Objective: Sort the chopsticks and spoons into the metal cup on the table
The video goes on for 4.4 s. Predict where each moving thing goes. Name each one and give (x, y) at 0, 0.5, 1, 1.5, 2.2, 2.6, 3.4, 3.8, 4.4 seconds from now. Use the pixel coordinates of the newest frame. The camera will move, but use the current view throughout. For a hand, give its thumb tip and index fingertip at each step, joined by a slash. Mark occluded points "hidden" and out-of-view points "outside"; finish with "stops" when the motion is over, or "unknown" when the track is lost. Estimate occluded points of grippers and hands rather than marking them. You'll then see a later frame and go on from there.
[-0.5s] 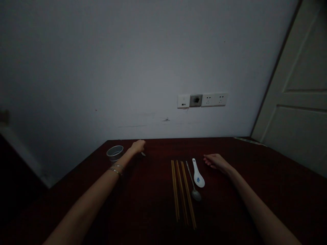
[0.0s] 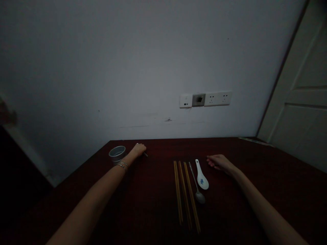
short wide metal spoon: (145, 153) (144, 152) (143, 150) (140, 150) (139, 150) (138, 150) (141, 136) (149, 131) (161, 146)

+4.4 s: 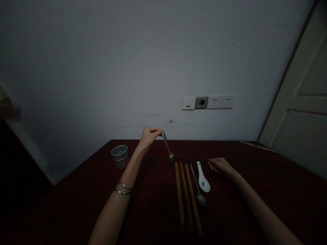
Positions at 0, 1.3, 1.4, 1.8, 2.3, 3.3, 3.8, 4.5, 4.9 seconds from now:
short wide metal spoon: (168, 146) (178, 152) (177, 152) (178, 152) (180, 155) (183, 159) (213, 168) (214, 179) (215, 181)
left hand: (162, 132)/(163, 133) (172, 139)/(174, 140) (172, 139)/(174, 140) (173, 140)/(175, 141) (179, 142)/(179, 137) (176, 139)/(177, 141) (171, 142)/(171, 145) (168, 147)/(168, 150) (167, 148)/(168, 151)
right hand: (207, 160)/(208, 165) (176, 155)/(178, 152) (176, 155)/(178, 152) (177, 155)/(178, 156) (180, 151)/(179, 154) (183, 152)/(182, 153) (214, 161)/(212, 162) (214, 171)/(213, 173) (213, 173)/(214, 174)

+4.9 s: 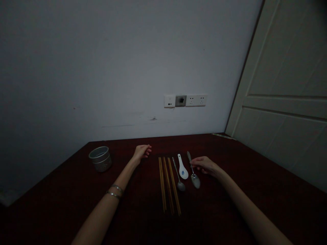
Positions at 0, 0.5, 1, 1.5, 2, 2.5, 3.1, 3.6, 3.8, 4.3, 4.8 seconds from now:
metal cup: (101, 159) (101, 159) (101, 159) (101, 159) (101, 159) (101, 159) (101, 159) (99, 160) (102, 159) (137, 148) (155, 146)
left hand: (150, 145)/(151, 148) (151, 146)/(151, 148) (150, 146)/(151, 149) (149, 147)/(151, 149) (150, 144)/(151, 146) (121, 128)/(117, 120) (94, 163)/(89, 147) (105, 162)/(99, 151) (107, 160)/(102, 151) (141, 150)/(136, 141) (159, 148)/(153, 139)
right hand: (191, 163)/(191, 164) (190, 165)/(192, 168) (190, 166)/(191, 168) (189, 165)/(191, 168) (200, 158)/(199, 155) stops

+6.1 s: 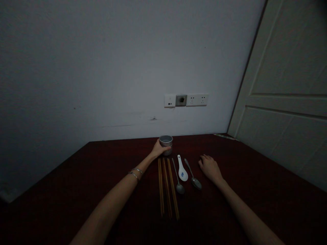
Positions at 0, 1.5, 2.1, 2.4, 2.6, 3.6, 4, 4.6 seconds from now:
pair of wooden chopsticks: (161, 186) (161, 186) (161, 186) (161, 186) (161, 186) (161, 186) (161, 185) (160, 180)
left hand: (171, 148)/(165, 139) (157, 142)/(153, 140) (151, 155)/(153, 150) (150, 157)/(152, 153) (150, 157)/(152, 153) (162, 167)/(157, 167) (162, 166)/(158, 166) (160, 159)/(158, 164)

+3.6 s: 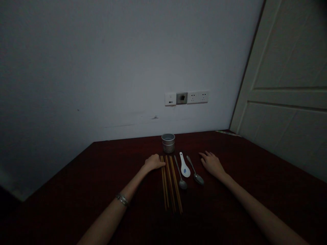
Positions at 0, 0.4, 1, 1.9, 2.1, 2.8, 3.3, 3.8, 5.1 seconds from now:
pair of wooden chopsticks: (165, 182) (164, 182) (163, 176) (163, 159) (163, 159) (162, 154) (161, 152) (163, 153) (165, 153)
left hand: (164, 164)/(160, 165) (165, 163)/(161, 164) (163, 157)/(161, 162) (163, 140)/(160, 144) (165, 141)/(161, 144) (165, 139)/(166, 138) (167, 142)/(169, 139) (168, 142)/(170, 140) (171, 144)/(173, 142)
right hand: (202, 159)/(200, 153) (202, 159)/(200, 153) (203, 159)/(200, 153) (160, 154)/(161, 158) (161, 154)/(161, 159) (165, 152)/(163, 152) (171, 136)/(162, 129) (173, 137)/(162, 131) (166, 137)/(164, 138)

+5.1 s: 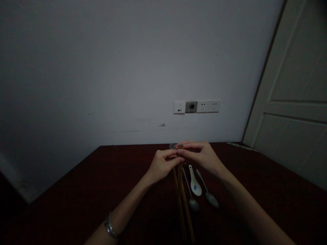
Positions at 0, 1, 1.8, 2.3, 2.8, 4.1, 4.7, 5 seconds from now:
pair of wooden chopsticks: (179, 171) (177, 168) (180, 127) (178, 136) (176, 140) stops
left hand: (184, 159)/(185, 156) (182, 157)/(177, 146) (145, 147)/(146, 148) (144, 153)/(146, 154) (144, 153)/(147, 154) (146, 153)/(148, 155) (147, 155)/(149, 155) (148, 156)/(149, 155)
right hand: (180, 151)/(177, 152) (178, 147)/(178, 150) (180, 108)/(181, 108) (176, 118)/(177, 119) (174, 126)/(175, 127) (177, 130)/(178, 129) (211, 159)/(209, 156) (211, 164)/(210, 161)

